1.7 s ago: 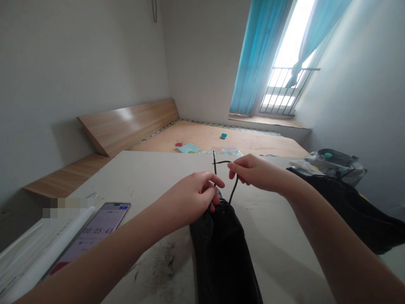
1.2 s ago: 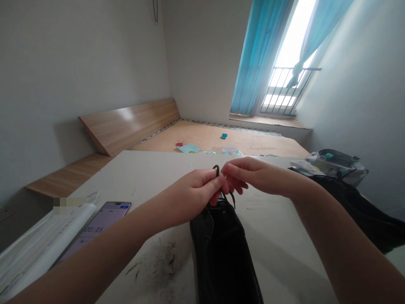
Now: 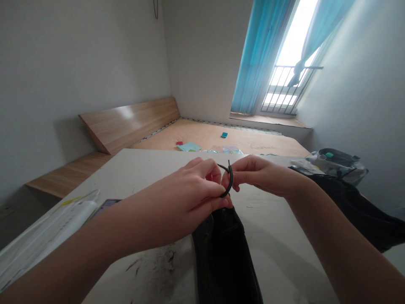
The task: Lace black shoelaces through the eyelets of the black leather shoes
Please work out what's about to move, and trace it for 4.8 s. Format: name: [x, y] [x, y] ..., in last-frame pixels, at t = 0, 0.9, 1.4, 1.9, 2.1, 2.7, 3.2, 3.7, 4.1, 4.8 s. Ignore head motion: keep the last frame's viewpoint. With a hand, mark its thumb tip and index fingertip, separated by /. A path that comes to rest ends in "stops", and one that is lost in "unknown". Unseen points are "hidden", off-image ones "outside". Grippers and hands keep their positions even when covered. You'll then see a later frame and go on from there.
black shoelace: [228, 189] [223, 203] [225, 203] [226, 203] [233, 201] [226, 196] stops
left hand: [230, 201]/[226, 215] [206, 197]/[204, 175] [210, 211]/[198, 220] [220, 209]/[213, 225] [231, 197]/[232, 209] [225, 199]/[228, 197] [228, 194]/[224, 194] [227, 201]/[229, 200] [230, 194]/[226, 208] [232, 190]/[227, 202]
right hand: [226, 179]/[227, 191] [233, 187]/[229, 188] [231, 205]/[247, 206] [230, 202]/[241, 214] [233, 188]/[230, 205] [229, 200]/[224, 201] [227, 203]/[223, 202] [227, 203]/[232, 206] [226, 200]/[229, 203] [227, 200]/[228, 206]

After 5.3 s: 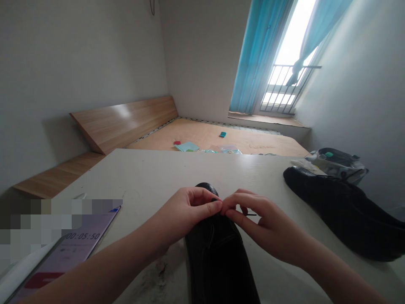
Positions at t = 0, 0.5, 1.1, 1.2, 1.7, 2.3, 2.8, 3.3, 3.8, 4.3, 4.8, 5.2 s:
black shoelace: [223, 209] [222, 214] [233, 211] [230, 210] [224, 214] [222, 209] [225, 215] [222, 209] stops
left hand: [227, 203]/[223, 206] [217, 212]/[227, 215] [216, 211]/[226, 217] [218, 210]/[226, 218] [220, 207]/[215, 210] [209, 213]/[213, 216] [222, 219]/[212, 231] [213, 211]/[199, 227] [218, 213]/[202, 223] [218, 204]/[213, 211] [214, 210]/[213, 210] [216, 222]/[221, 213]
right hand: [226, 210]/[220, 217] [223, 212]/[219, 215] [219, 208]/[218, 218] [219, 209]/[217, 216] [222, 203]/[223, 216] [225, 202]/[221, 208] [232, 199]/[227, 204] [233, 195]/[233, 204] [236, 191]/[231, 200] [220, 234]/[241, 230] [221, 243]/[222, 226] [226, 232]/[224, 230]

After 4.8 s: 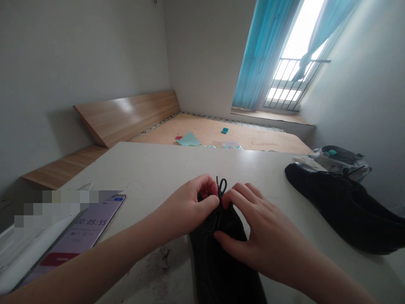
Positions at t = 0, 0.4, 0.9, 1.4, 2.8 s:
left hand: [216, 200]/[215, 200] [218, 211]/[223, 203] [220, 211]/[222, 201] [218, 207]/[220, 202] [217, 202]/[207, 211]
right hand: [222, 230]/[224, 215] [227, 220]/[225, 218] [231, 209]/[231, 218] [227, 227]/[231, 240] [229, 187]/[226, 196]

